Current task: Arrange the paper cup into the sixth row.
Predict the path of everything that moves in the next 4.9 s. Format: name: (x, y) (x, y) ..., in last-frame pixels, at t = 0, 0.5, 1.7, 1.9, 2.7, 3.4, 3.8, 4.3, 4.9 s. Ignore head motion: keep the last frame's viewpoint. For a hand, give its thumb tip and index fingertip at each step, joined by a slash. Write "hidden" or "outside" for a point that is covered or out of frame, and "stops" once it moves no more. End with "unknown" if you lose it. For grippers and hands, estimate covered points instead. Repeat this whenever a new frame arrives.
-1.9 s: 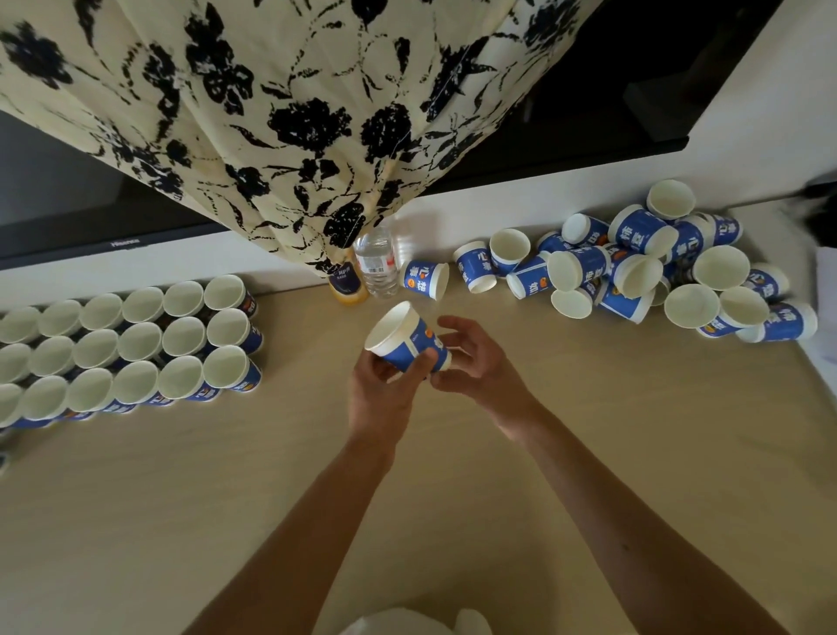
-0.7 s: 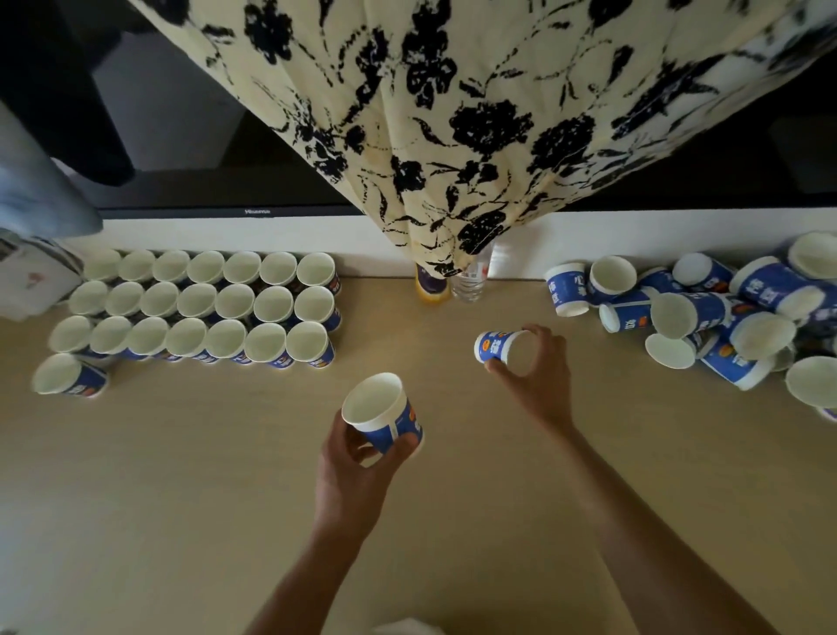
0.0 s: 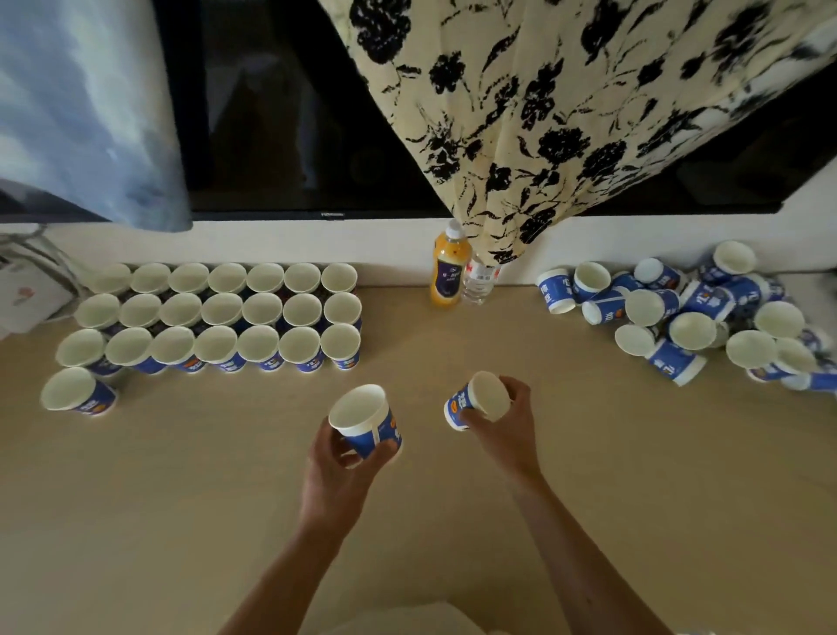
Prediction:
blue and white paper cup: (365, 420) (194, 432) outside outside (44, 489) (171, 405) (184, 390) (191, 384) (184, 388)
blue and white paper cup: (476, 401) (298, 413) (120, 395) (126, 391) stops
left hand: (396, 447)/(369, 410) (207, 457)/(186, 426) (12, 518)/outside (14, 515)/outside (58, 506)/(3, 488) (134, 476)/(96, 441) (115, 480)/(80, 454) (107, 481)/(74, 456) (153, 466)/(127, 437)
right hand: (463, 413)/(495, 381) (293, 430)/(327, 390) (116, 418)/(154, 379) (120, 413)/(158, 375) (122, 433)/(157, 406) (136, 432)/(161, 396) (155, 413)/(175, 381) (159, 409)/(185, 378) (216, 434)/(251, 392)

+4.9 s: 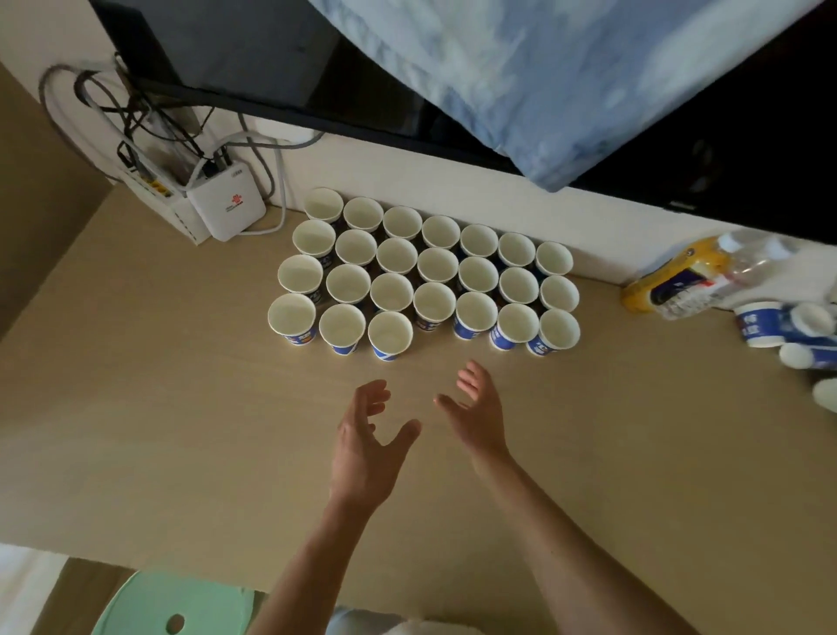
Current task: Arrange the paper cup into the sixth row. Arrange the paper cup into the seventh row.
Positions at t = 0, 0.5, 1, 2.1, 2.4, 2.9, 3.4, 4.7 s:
blue and white paper cup: hidden outside outside outside outside outside outside (679, 429)
blue and white paper cup: hidden outside outside outside outside outside outside (730, 409)
left hand: (418, 424)/(388, 388) (626, 452)/(604, 410) outside/(822, 466) outside outside outside outside (703, 457)/(669, 410)
right hand: (437, 397)/(466, 361) (632, 420)/(657, 394) (820, 458)/outside outside outside outside outside (717, 429)/(745, 390)

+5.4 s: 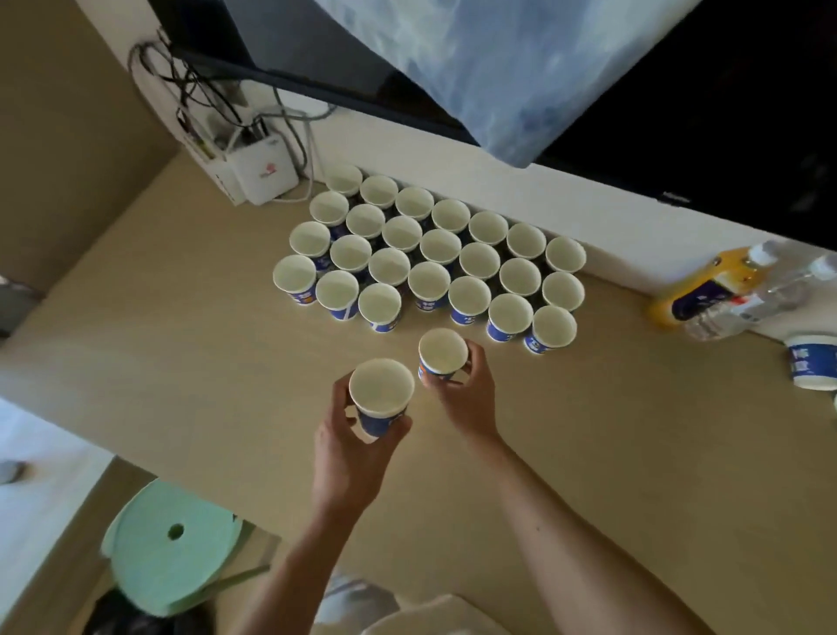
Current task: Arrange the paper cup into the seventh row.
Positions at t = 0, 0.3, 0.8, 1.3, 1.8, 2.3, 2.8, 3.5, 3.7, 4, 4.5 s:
blue and white paper cup: (381, 395) (350, 380) (343, 376) (347, 385) (426, 372) (460, 352) (458, 342) stops
blue and white paper cup: (442, 355) (420, 332) (420, 322) stops
left hand: (407, 420)/(372, 377) (376, 404)/(341, 361) (363, 400)/(336, 358) (369, 409)/(337, 365) (441, 403)/(420, 352) (416, 415)/(391, 360) (404, 414)/(380, 367) (433, 432)/(416, 385) (484, 440)/(469, 391) (631, 482)/(607, 429) outside
right hand: (425, 372)/(451, 346) (405, 349)/(432, 326) (403, 339)/(436, 317) (423, 364)/(455, 340) (428, 393)/(440, 353) (441, 362)/(468, 342) (439, 355)/(467, 332) (469, 396)/(507, 369) (522, 431)/(560, 409) (663, 478)/(699, 459) outside

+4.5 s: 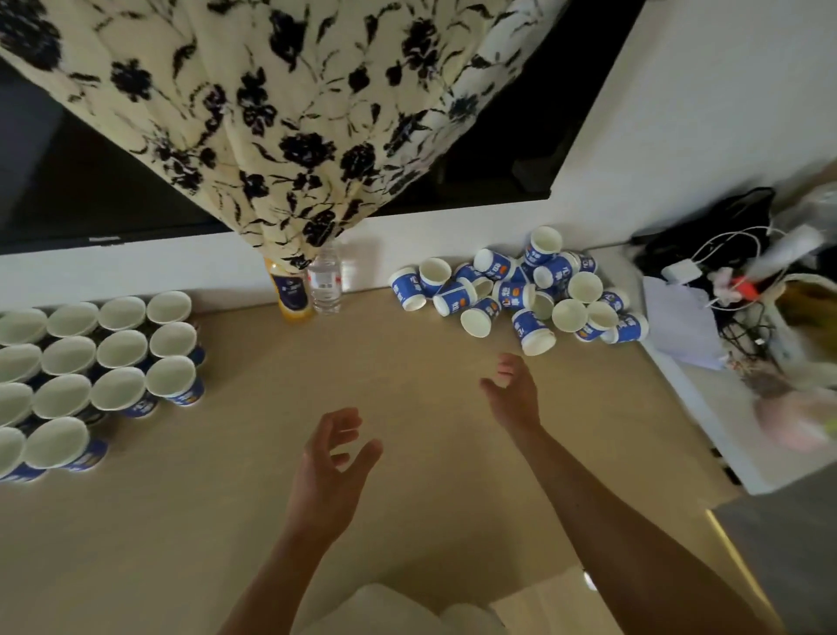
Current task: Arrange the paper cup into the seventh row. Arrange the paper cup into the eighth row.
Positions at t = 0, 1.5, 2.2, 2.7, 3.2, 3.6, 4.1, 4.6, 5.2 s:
blue and white paper cup: (538, 342) (454, 380) (288, 403) (146, 426) (105, 439) (122, 434) stops
blue and white paper cup: (528, 326) (429, 388) (255, 455) (30, 526) outside outside outside (77, 489) (169, 431)
left hand: (375, 444)/(361, 417) (429, 441)/(410, 388) (289, 477)/(253, 435) (89, 540)/(21, 528) outside outside (41, 554)/outside (105, 525)/(68, 483) (61, 580)/(23, 541)
right hand: (480, 382)/(496, 360) (453, 405)/(453, 370) (279, 410)/(291, 378) (134, 461)/(157, 407) (92, 468)/(116, 420) (113, 458)/(137, 415) (138, 484)/(160, 453) (56, 520)/(95, 462) (152, 456)/(175, 420)

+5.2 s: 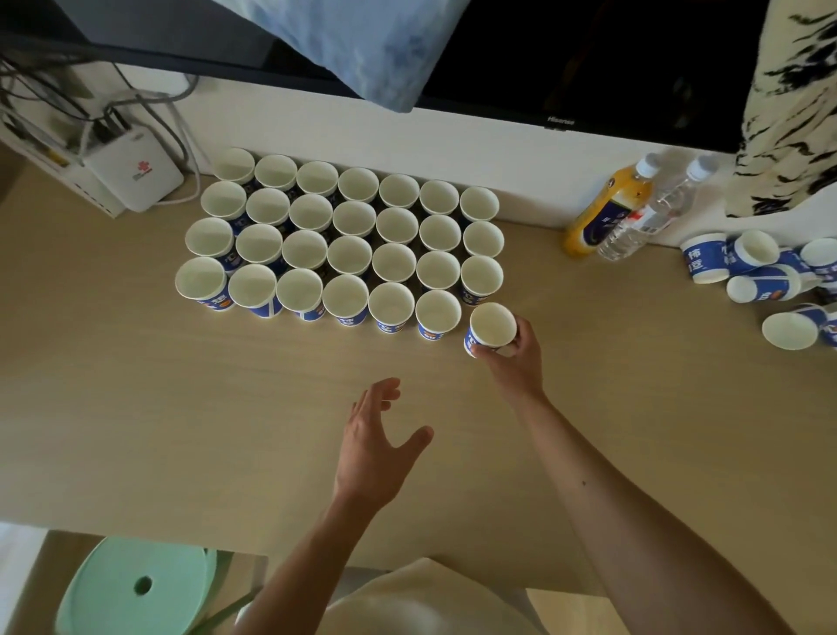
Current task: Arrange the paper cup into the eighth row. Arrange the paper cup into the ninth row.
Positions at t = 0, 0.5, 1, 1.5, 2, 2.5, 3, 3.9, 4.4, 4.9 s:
left hand: (429, 431)/(400, 385) (424, 431)/(397, 386) (447, 435)/(422, 390) (676, 403)/(657, 343) outside outside outside outside outside outside
right hand: (472, 347)/(495, 321) (462, 337)/(487, 313) (484, 363)/(526, 332) (695, 381)/(764, 353) outside outside outside outside outside outside

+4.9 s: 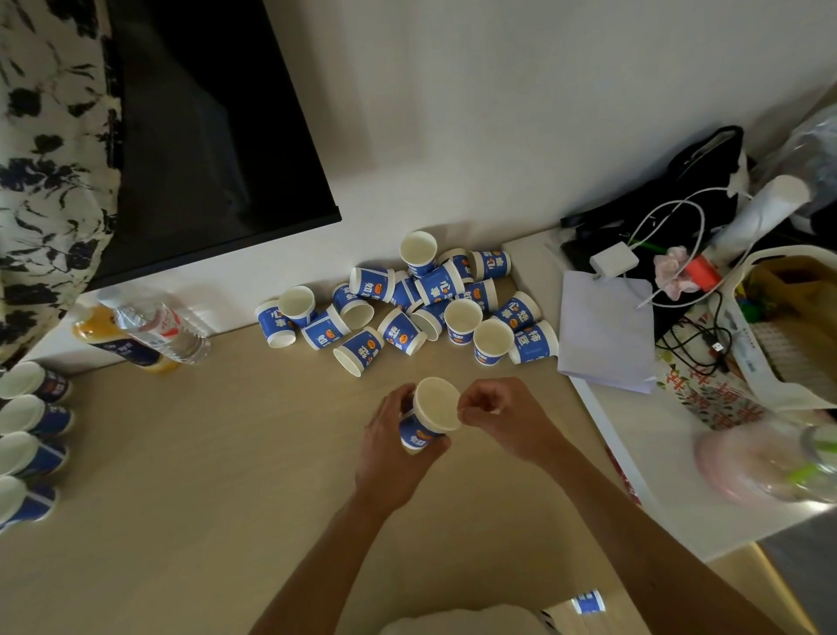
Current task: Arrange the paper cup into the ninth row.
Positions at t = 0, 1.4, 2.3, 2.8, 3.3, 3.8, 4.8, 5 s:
blue and white paper cup: (429, 412) (168, 541) outside outside outside outside outside outside
blue and white paper cup: (492, 342) (310, 441) outside outside outside outside outside outside
left hand: (446, 446)/(420, 391) (210, 548)/(151, 540) outside outside outside outside outside outside
right hand: (460, 417)/(459, 415) (296, 470)/(313, 414) outside outside outside outside outside outside

